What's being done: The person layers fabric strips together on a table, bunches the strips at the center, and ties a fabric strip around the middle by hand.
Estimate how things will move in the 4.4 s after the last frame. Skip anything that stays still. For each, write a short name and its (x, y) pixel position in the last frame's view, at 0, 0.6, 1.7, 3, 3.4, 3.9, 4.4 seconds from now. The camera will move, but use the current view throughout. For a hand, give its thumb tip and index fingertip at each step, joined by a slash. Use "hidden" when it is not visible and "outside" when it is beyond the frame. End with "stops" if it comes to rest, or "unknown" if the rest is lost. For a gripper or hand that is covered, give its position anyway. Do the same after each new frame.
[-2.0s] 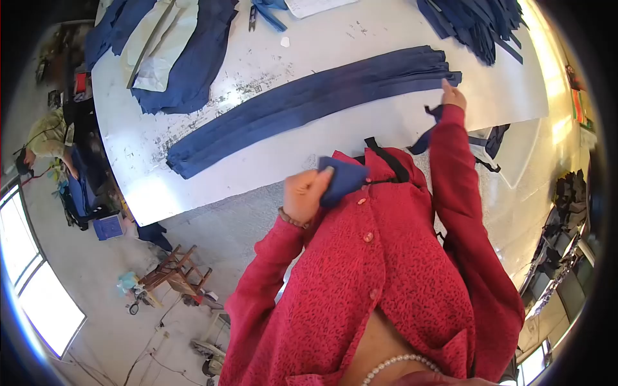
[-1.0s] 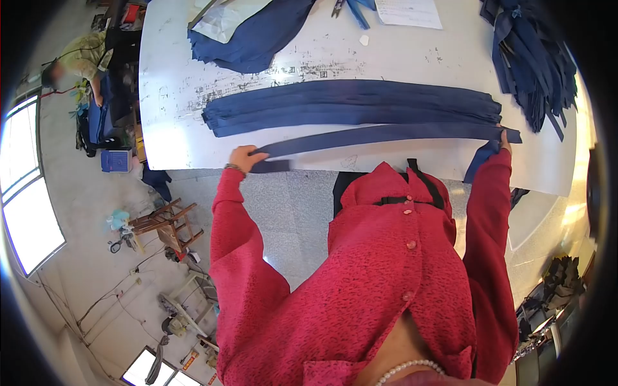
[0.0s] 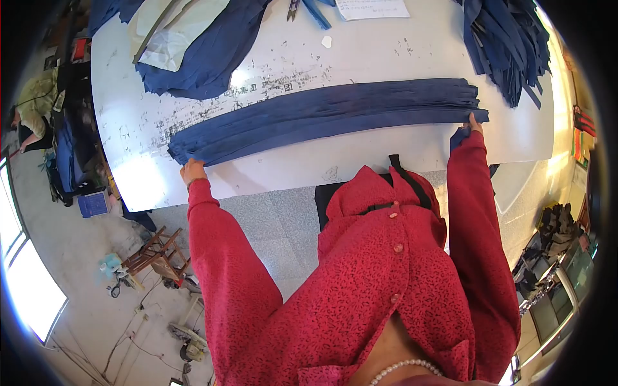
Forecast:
navy fabric strip: (333, 126) (357, 121) hidden hidden hidden hidden hidden
navy fabric strip: (459, 137) (438, 147) (350, 213) (396, 214) (398, 202) stops
left hand: (198, 165)/(202, 163) (334, 145)/(332, 129) (344, 218)/(345, 190) (384, 212)/(380, 204) (387, 201)/(379, 196) (389, 188)/(389, 182) (400, 188)/(396, 190)
right hand: (471, 109)/(466, 121) (456, 108)/(449, 110) (360, 219)/(361, 203) (407, 209)/(406, 204) (409, 202)/(409, 197) (395, 166)/(398, 160) (382, 162)/(387, 165)

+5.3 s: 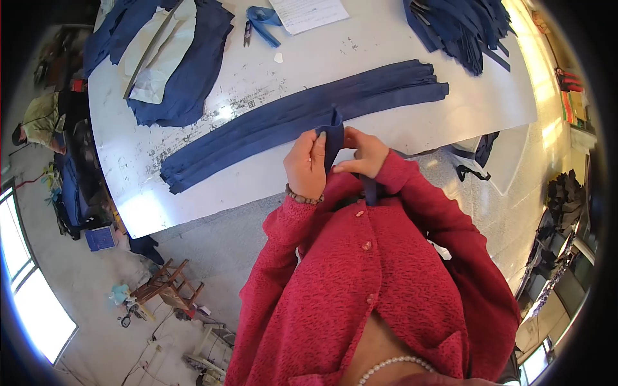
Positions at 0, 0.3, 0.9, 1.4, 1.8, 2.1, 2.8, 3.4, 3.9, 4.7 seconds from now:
navy fabric strip: (332, 140) (358, 131) (309, 132) (311, 123) hidden hidden hidden hidden hidden hidden
navy fabric strip: (371, 190) (394, 135) (433, 112) (433, 119) (337, 120) (312, 132) (309, 194) (341, 181) (339, 188) (352, 179)
left hand: (314, 137)/(315, 136) (337, 178)/(336, 172) (197, 190)/(192, 187) (209, 149)/(204, 136) (344, 127)/(334, 114) (279, 123)/(276, 117) (277, 198)/(276, 198) (339, 186)/(335, 168) (326, 192)/(323, 183) (346, 188)/(335, 184)
right hand: (340, 161)/(339, 143) (388, 89)/(384, 86) (439, 87)/(436, 97) (445, 89)/(444, 91) (340, 97)/(341, 93) (328, 123)/(329, 133) (338, 192)/(339, 182) (350, 177)/(352, 173) (357, 174)/(357, 169) (356, 173)/(355, 169)

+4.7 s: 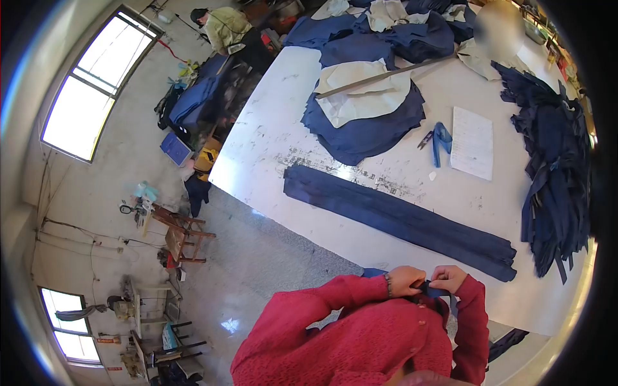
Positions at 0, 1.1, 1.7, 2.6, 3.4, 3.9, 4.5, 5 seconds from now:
navy fabric strip: (427, 289) (424, 293) (421, 299) (430, 289) (443, 267) (414, 249) (419, 237) (419, 237)
navy fabric strip: hidden hidden hidden (445, 285) (462, 285) (493, 290) (485, 289) (437, 259)
left hand: (419, 291)/(416, 284) (425, 285)/(424, 284) (425, 291)/(424, 286) (425, 287)/(422, 288) (406, 281)/(406, 276) (315, 219)/(308, 216) (359, 202)/(364, 189) (372, 239)/(372, 234)
right hand: (432, 287)/(433, 284) (436, 287)/(438, 286) (428, 267)/(430, 271) (470, 256)/(465, 263) (475, 260)/(476, 260) (512, 276)/(506, 280) (503, 278)/(501, 281) (444, 241)/(447, 241)

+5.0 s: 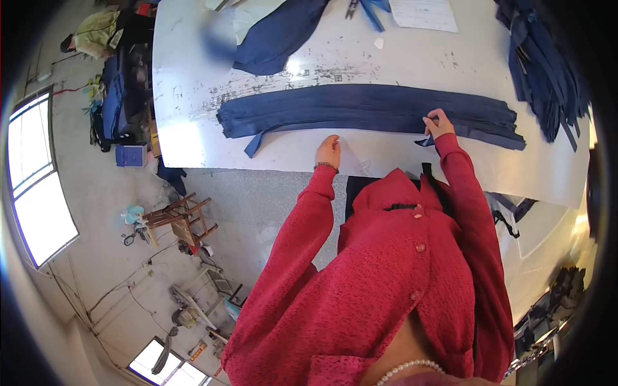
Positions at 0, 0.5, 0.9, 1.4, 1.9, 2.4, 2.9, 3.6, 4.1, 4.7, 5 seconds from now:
navy fabric strip: (352, 123) (336, 122) (306, 122) hidden hidden hidden hidden hidden hidden hidden hidden
navy fabric strip: (425, 142) (425, 135) (388, 147) (322, 151) (320, 154) (321, 150) (363, 187) (336, 190) (360, 186) (412, 221) (398, 195)
left hand: (338, 143)/(336, 136) (252, 130)/(249, 135) (304, 143)/(301, 136) (325, 158)/(321, 146) (270, 134)/(269, 132) (230, 147)/(231, 144) (193, 160)/(196, 157) (131, 194)/(132, 194) (149, 210)/(146, 216) (396, 214)/(401, 207) (304, 176)/(302, 179)
right hand: (424, 118)/(429, 117) (423, 114)/(428, 111) (393, 118)/(395, 119) (320, 128)/(324, 126) (352, 146)/(358, 155) (385, 154)/(387, 164) (417, 189)/(416, 183) (416, 203)/(418, 180) (472, 175)/(471, 169) (421, 231)/(422, 234) (460, 217)/(460, 215)

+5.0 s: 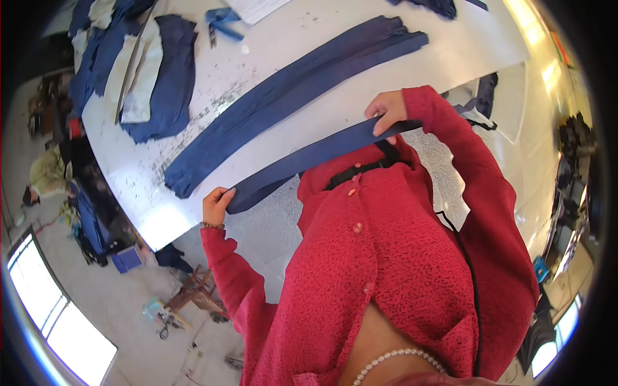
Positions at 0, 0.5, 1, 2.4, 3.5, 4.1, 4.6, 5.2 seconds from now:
navy fabric strip: (309, 156) (303, 155) (270, 171) (329, 134) (335, 150) (332, 150) (299, 112) (306, 124)
navy fabric strip: hidden hidden hidden hidden hidden (371, 100) (325, 144) (427, 62)
left hand: (232, 192)/(233, 195) (248, 200)/(250, 204) (230, 186)/(234, 186) (331, 144)/(318, 142) (328, 141)/(320, 139) (334, 150)/(327, 169) (301, 117)/(296, 110) (227, 205)/(220, 208)
right hand: (377, 134)/(380, 134) (374, 110)/(378, 103) (314, 148)/(313, 144) (342, 129)/(337, 123) (315, 126)/(317, 126) (358, 64)/(368, 73) (305, 134)/(304, 121) (432, 33)/(430, 40)

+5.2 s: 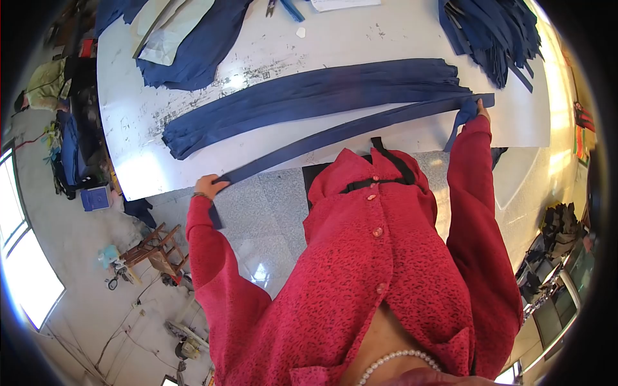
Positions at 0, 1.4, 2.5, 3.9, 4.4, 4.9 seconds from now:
navy fabric strip: (338, 133) (337, 111) hidden hidden hidden hidden
navy fabric strip: (463, 118) (354, 124) (323, 185) (370, 167) (378, 163) (378, 164)
left hand: (227, 183)/(217, 184) (352, 126)/(350, 131) (247, 205)/(244, 206) (364, 175)/(354, 170) (369, 171)/(363, 172) (366, 168)/(357, 167)
right hand: (479, 96)/(474, 100) (361, 101)/(359, 97) (389, 176)/(388, 167) (379, 167)/(375, 156) (386, 159)/(381, 148) (384, 160)/(381, 150)

